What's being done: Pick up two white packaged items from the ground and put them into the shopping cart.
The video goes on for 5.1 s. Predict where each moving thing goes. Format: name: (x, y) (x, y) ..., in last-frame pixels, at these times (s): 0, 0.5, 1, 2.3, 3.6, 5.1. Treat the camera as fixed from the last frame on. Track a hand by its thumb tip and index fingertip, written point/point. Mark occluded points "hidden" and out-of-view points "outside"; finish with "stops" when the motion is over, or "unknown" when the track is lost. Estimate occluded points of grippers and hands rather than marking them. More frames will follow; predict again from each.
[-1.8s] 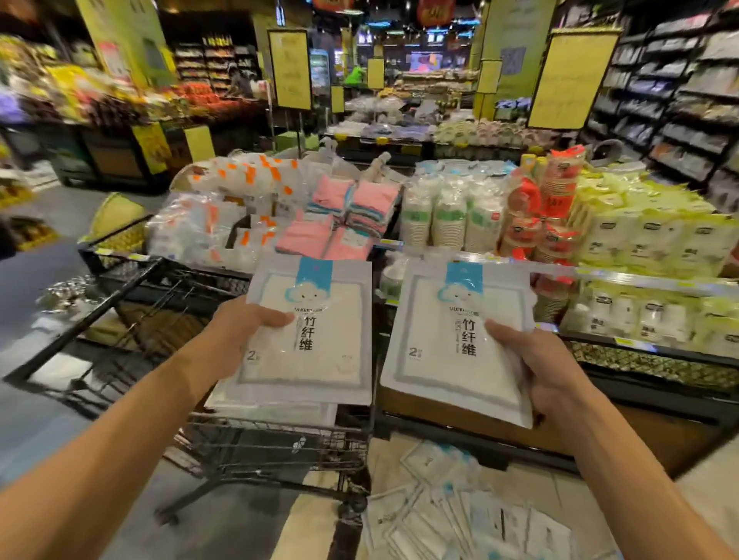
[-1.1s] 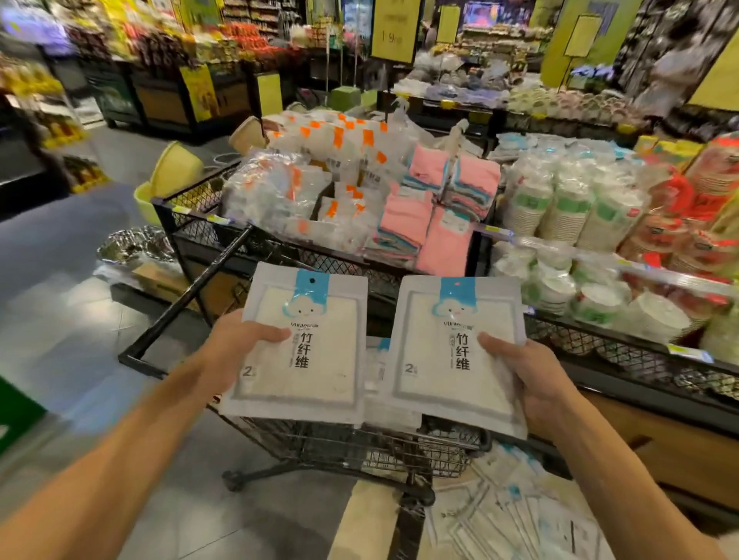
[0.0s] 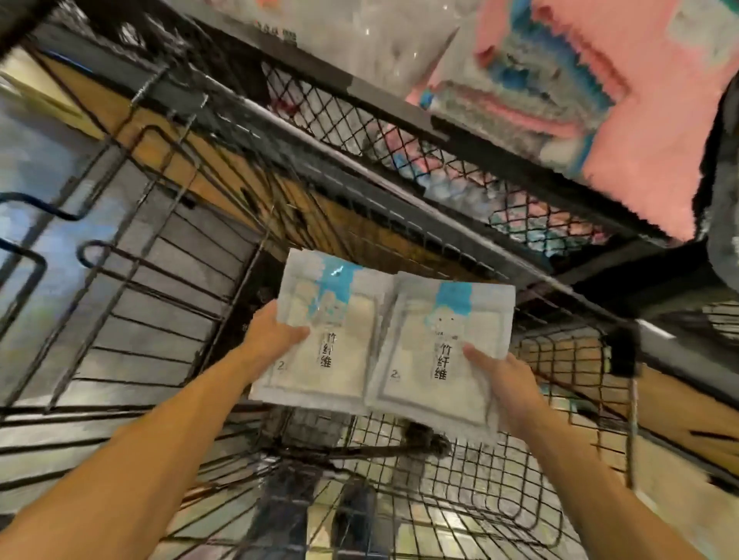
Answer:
white bamboo cloth packet: (445, 353) (433, 354) (422, 358) stops
left hand: (309, 332)/(302, 315) (320, 332)/(302, 289) (373, 259)/(343, 200) unknown
right hand: (463, 353)/(467, 351) (441, 355)/(488, 354) (550, 316)/(591, 274) unknown

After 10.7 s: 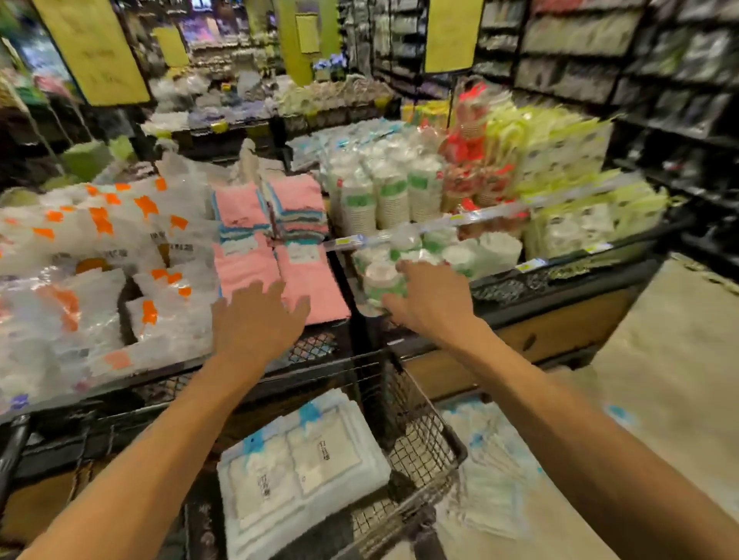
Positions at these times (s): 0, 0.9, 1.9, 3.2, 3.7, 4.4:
left hand: (305, 294)/(281, 277) outside outside outside outside outside
right hand: (383, 291)/(399, 266) outside outside outside outside outside

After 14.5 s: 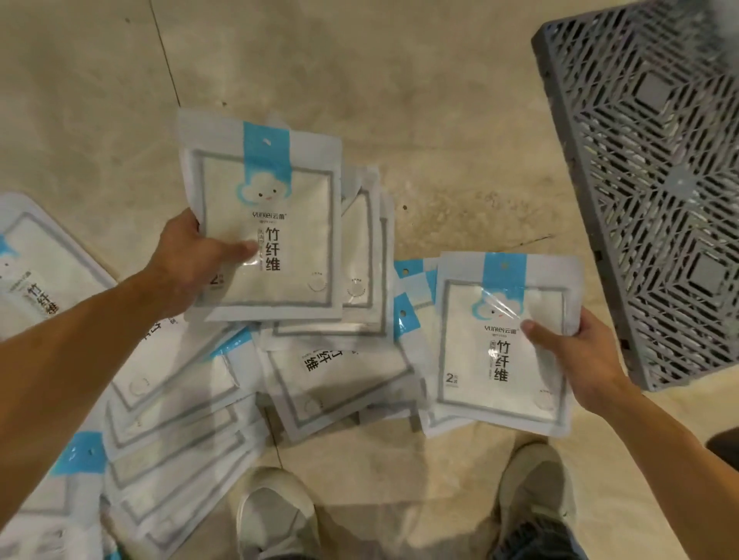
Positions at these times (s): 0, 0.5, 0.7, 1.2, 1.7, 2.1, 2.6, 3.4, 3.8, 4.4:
white bamboo cloth packet: (266, 219) (238, 152) hidden hidden hidden hidden hidden hidden hidden hidden
white bamboo cloth packet: (503, 343) (644, 236) hidden hidden hidden hidden hidden hidden hidden hidden
left hand: (259, 250)/(245, 226) (179, 192)/(176, 160) unknown
right hand: (523, 328)/(535, 312) (734, 172)/(706, 142) unknown

